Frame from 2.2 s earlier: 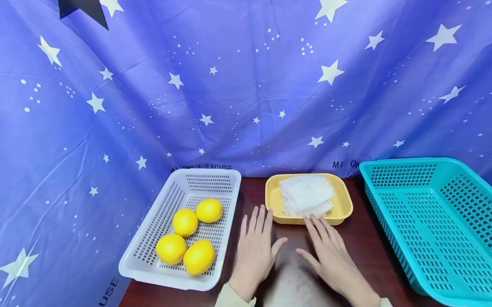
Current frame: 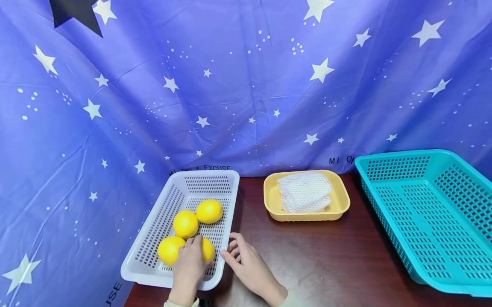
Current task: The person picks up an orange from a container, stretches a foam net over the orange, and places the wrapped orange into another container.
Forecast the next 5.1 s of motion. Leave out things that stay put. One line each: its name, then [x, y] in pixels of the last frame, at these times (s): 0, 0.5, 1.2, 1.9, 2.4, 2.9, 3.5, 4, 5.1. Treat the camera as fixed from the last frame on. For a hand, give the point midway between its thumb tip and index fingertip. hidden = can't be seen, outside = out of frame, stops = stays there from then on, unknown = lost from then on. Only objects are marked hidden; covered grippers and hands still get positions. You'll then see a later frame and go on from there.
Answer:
orange: [201, 251] [202, 250] [200, 239] [206, 231] [221, 228] [241, 229] [259, 230] [274, 232] [293, 240]
left hand: [213, 252] [212, 251] [208, 238] [213, 229] [227, 229] [248, 230] [266, 230] [280, 233] [301, 240]
right hand: [229, 245] [227, 248] [228, 247] [229, 247] [241, 228] [253, 223] [271, 226] [285, 228] [300, 238]

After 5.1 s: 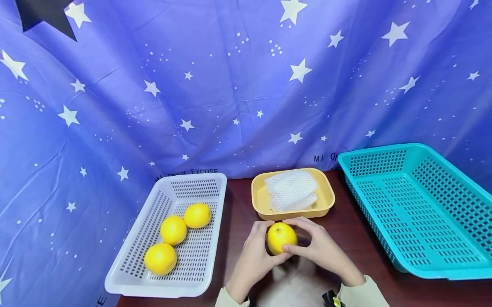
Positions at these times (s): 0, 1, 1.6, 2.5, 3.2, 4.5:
orange: [281, 239] [287, 244] stops
left hand: [289, 238] [295, 247] stops
right hand: [289, 236] [294, 242] [294, 243] [300, 231] [298, 202] [305, 193]

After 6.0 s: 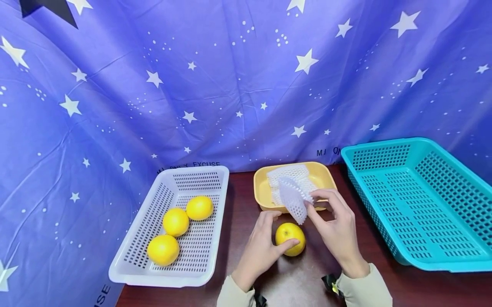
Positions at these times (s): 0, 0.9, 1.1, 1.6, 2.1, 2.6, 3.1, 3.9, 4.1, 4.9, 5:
white foam net sleeve: [293, 200] [284, 198] [280, 196] [282, 220] [303, 226] [308, 238] [305, 242] [292, 227] stops
left hand: [297, 228] [288, 220] [289, 221] [300, 226] [300, 237] [293, 228] [289, 227] [285, 223] [284, 224] [281, 229] [281, 230]
right hand: [316, 202] [313, 204] [308, 206] [305, 207] [306, 211] [303, 217] [299, 218] [304, 217] [305, 218] [309, 222] [310, 222]

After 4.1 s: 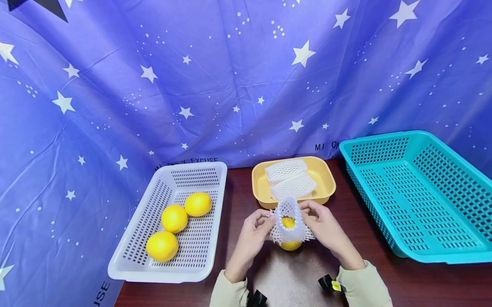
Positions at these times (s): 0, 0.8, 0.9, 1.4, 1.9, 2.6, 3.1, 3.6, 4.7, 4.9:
white foam net sleeve: [290, 222] [288, 224] [288, 225] [289, 225] [287, 226] [286, 226] [287, 228] [288, 230] stops
left hand: [282, 220] [279, 224] [279, 225] [279, 228] [277, 224] [289, 223] [290, 230] [292, 235] stops
right hand: [303, 213] [308, 216] [309, 217] [311, 221] [309, 217] [298, 222] [300, 230] [302, 233] [303, 238] [302, 232]

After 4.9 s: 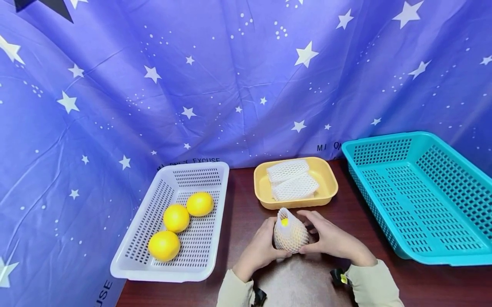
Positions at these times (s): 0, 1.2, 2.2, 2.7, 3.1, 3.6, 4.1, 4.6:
orange: [291, 235] [292, 218] [294, 213] [302, 209] [319, 205] [343, 203] [370, 201] [401, 187]
white foam net sleeve: [291, 232] [292, 219] [294, 216] [302, 212] [319, 209] [343, 207] [370, 204] [401, 190]
left hand: [293, 238] [294, 222] [293, 215] [302, 211] [318, 209] [340, 207] [358, 206] [376, 215]
right hand: [303, 232] [303, 216] [301, 210] [309, 207] [326, 203] [349, 199] [377, 194] [411, 182]

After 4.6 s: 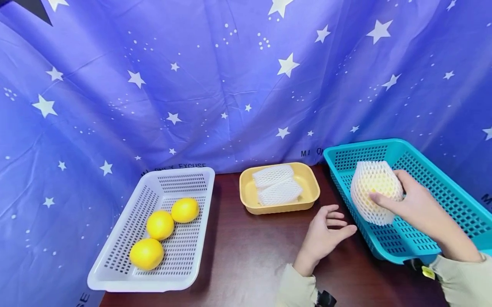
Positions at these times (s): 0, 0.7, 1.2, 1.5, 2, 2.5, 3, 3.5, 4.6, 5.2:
orange: [377, 190] [379, 169] [364, 164] [359, 170] [354, 174] stops
white foam net sleeve: [377, 193] [378, 171] [364, 166] [359, 170] [354, 175] stops
left hand: [355, 217] [370, 219] [371, 220] [369, 220] [368, 219] [369, 219] [366, 217] [348, 219] [299, 221] [274, 223]
right hand: [385, 186] [386, 164] [375, 160] [368, 167] [365, 172] [361, 169] [366, 163] [359, 163] [324, 204] [302, 213]

